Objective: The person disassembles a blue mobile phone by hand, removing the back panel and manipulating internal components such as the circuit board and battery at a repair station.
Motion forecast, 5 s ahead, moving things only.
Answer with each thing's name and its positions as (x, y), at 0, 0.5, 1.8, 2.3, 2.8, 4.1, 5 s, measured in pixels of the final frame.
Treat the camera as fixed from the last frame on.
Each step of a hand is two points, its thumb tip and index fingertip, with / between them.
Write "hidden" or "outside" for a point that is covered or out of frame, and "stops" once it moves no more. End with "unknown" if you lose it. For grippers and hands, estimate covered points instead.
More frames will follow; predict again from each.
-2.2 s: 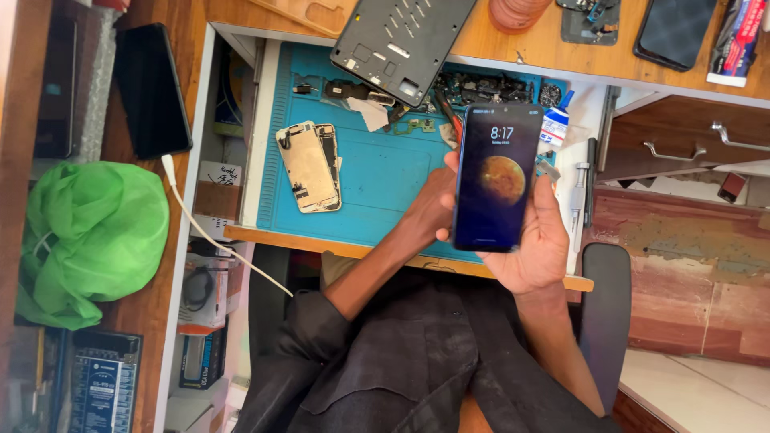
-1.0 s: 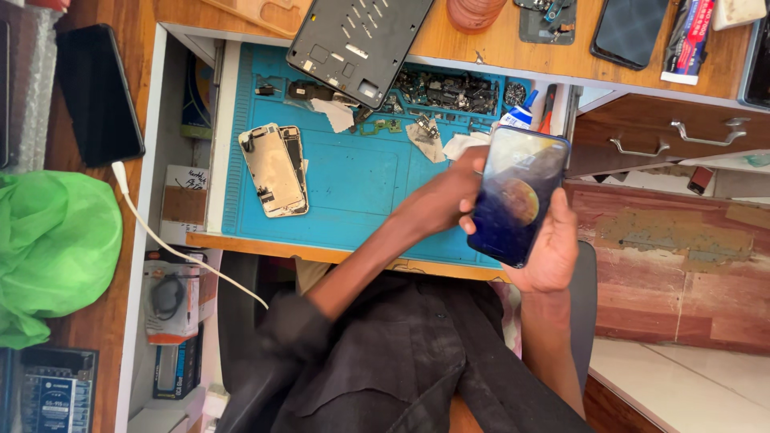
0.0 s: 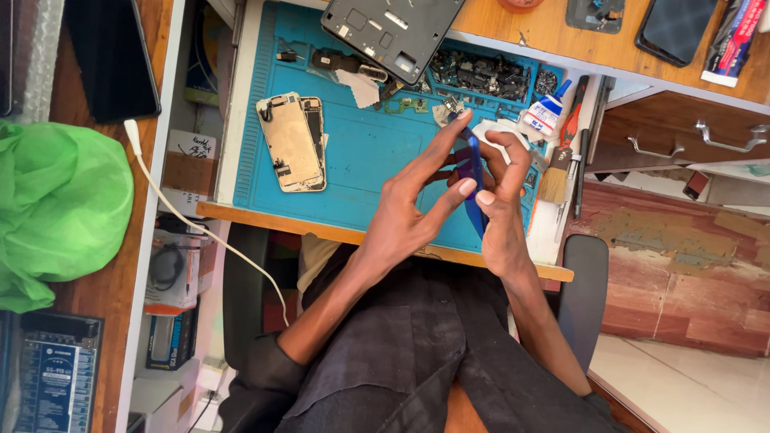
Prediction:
blue smartphone: (474, 186) (451, 164) (440, 180) (434, 183) (441, 201) (432, 218) (436, 252)
phone circuit board: hidden (440, 135) (428, 134) (419, 141) (433, 157) (434, 173) (448, 214)
left hand: (474, 184)/(465, 115) (438, 157)/(431, 103) (437, 165)/(440, 152) (423, 153)/(408, 111) (434, 161)/(432, 119) (425, 166)/(446, 136) (459, 239)/(430, 166)
right hand: (484, 192)/(491, 134) (431, 194)/(476, 134) (442, 194)/(459, 150) (448, 196)/(460, 152) (476, 169)/(467, 148) (652, 14)/(664, 12) (640, 37)/(644, 26)

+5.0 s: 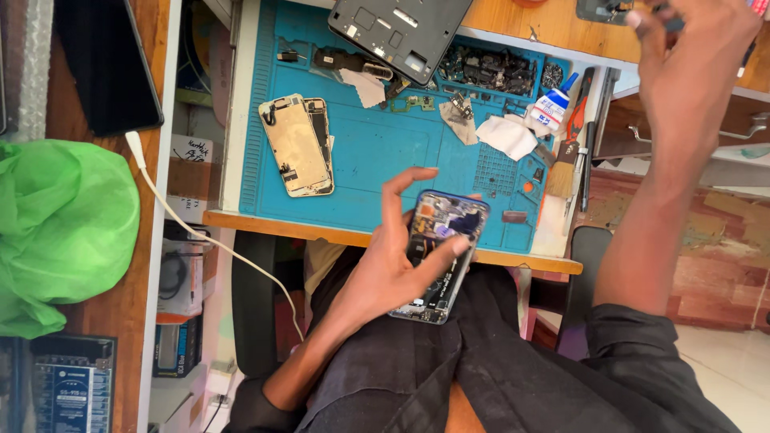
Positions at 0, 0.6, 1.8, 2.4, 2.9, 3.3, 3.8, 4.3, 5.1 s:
blue smartphone: (438, 256) (471, 222) (425, 211) (425, 225) (427, 230) (428, 227) (425, 232) (432, 229) (436, 231)
phone circuit board: (449, 216) hidden (431, 203) (452, 229) (459, 243) (462, 238) (433, 189) (437, 181) (434, 180)
left hand: (461, 242)/(429, 168) (456, 257)/(477, 230) (440, 216)/(435, 185) (424, 238)/(447, 216) (421, 250)/(446, 228) (445, 242)/(450, 224) (437, 204)/(441, 181) (444, 193)/(448, 172) (451, 191)/(440, 184)
right hand: (641, 27)/(646, 15) (476, 220)/(500, 214) (447, 206)/(467, 186) (623, 73)/(621, 62) (644, 19)/(654, 17) (637, 33)/(644, 33) (645, 38)/(646, 41) (530, 124)/(525, 103) (459, 173)/(452, 158)

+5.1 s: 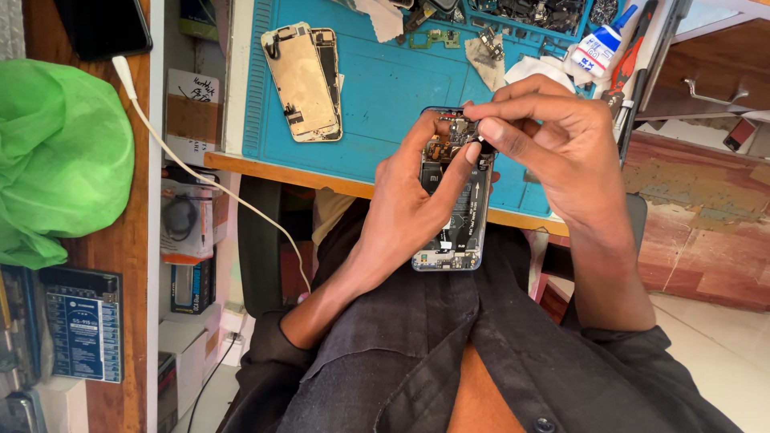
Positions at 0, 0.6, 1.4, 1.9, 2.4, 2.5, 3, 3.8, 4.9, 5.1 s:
blue smartphone: (456, 192) (454, 190) (451, 185) (449, 185) (446, 182) (445, 179) (445, 185) (449, 189) (431, 200) (431, 198)
phone circuit board: (458, 135) (455, 133) (464, 129) (462, 128) (459, 130) (459, 129) (458, 136) (466, 158) (446, 166) (445, 158)
left hand: (477, 147)/(465, 140) (473, 143)/(458, 130) (467, 147)/(453, 127) (467, 143)/(454, 127) (461, 145)/(452, 120) (459, 146)/(453, 124) (456, 151)/(453, 131) (472, 170)/(470, 142) (429, 156)/(439, 154) (423, 148)/(434, 149)
right hand: (488, 128)/(481, 110) (478, 124)/(478, 103) (468, 121)/(476, 87) (478, 129)/(476, 96) (474, 134)/(473, 105) (475, 135)/(472, 107) (468, 141)/(470, 116) (506, 142)/(497, 128) (454, 184)/(453, 156) (446, 174)/(450, 147)

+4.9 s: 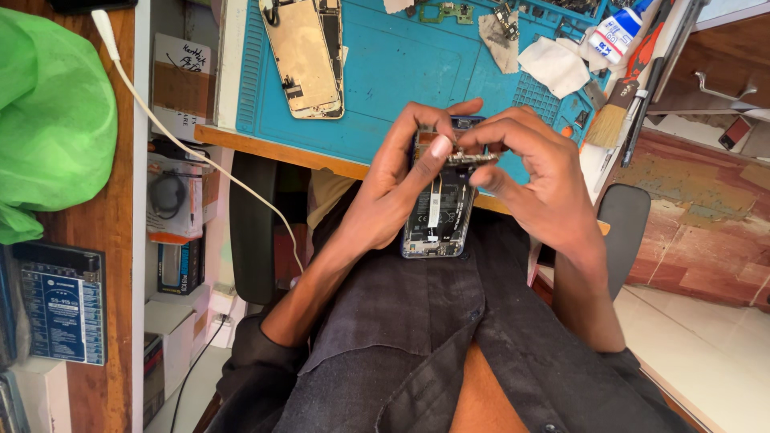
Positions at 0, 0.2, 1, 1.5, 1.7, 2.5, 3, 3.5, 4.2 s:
blue smartphone: (442, 190) (442, 188) (451, 189) (458, 187) (457, 186) (448, 181) stops
phone circuit board: (460, 154) (459, 146) (467, 204) (466, 207) (466, 206) (461, 205) (458, 200) stops
left hand: (443, 142)/(453, 140) (437, 133)/(447, 135) (455, 221)/(453, 213) (451, 217)/(458, 220) (447, 213)/(457, 217) (457, 208)/(458, 210) (445, 224)/(445, 203) (453, 215)/(446, 204) (456, 215)/(446, 200)
right hand: (466, 173)/(466, 144) (458, 163)/(463, 134) (462, 206)/(482, 199) (462, 216)/(478, 208) (463, 219)/(478, 210) (458, 212)/(474, 206) (456, 210)/(467, 201) (455, 207)/(467, 196) (460, 197)/(467, 196)

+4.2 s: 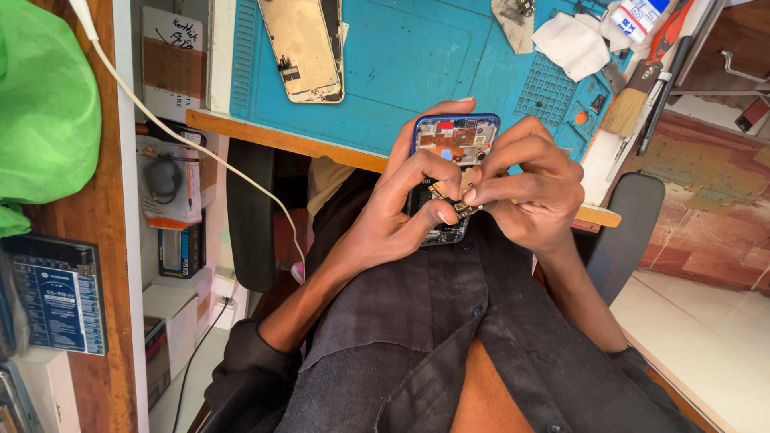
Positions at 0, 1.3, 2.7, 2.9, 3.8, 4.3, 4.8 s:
blue smartphone: (449, 177) (456, 180) (448, 181) (437, 184) (447, 173) (456, 161) (467, 163)
phone circuit board: (461, 196) (466, 196) (466, 168) (456, 150) (459, 121) (468, 100) (469, 100)
left hand: (460, 215)/(450, 197) (458, 209)/(452, 201) (458, 199)/(448, 163) (453, 166)/(438, 140) (461, 138)/(460, 103) (476, 120)/(469, 81) (489, 120)/(477, 90)
right hand: (465, 192)/(472, 192) (461, 194)/(480, 192) (456, 167)/(470, 157) (468, 167)/(473, 126) outside (526, 93)/(530, 69) (498, 92)/(505, 64)

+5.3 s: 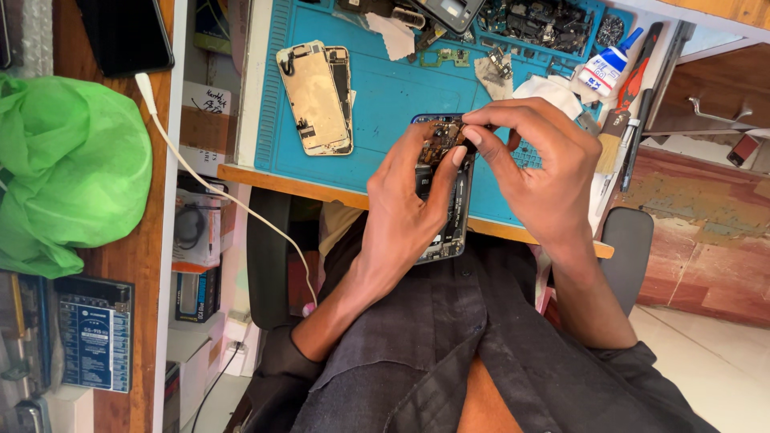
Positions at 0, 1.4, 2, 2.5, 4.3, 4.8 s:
blue smartphone: (444, 190) (437, 189) (439, 187) (438, 190) (442, 216) (443, 218)
phone circuit board: (446, 137) (445, 140) (447, 141) (447, 145) (450, 170) (451, 174)
left hand: (458, 150)/(445, 125) (448, 153)/(439, 131) (445, 154)/(444, 133) (443, 160)/(442, 137) (453, 186)/(441, 143) (449, 168)/(449, 147)
right hand: (470, 128)/(475, 115) (462, 144)/(462, 123) (463, 143)/(463, 125) (459, 147)/(467, 134) unknown

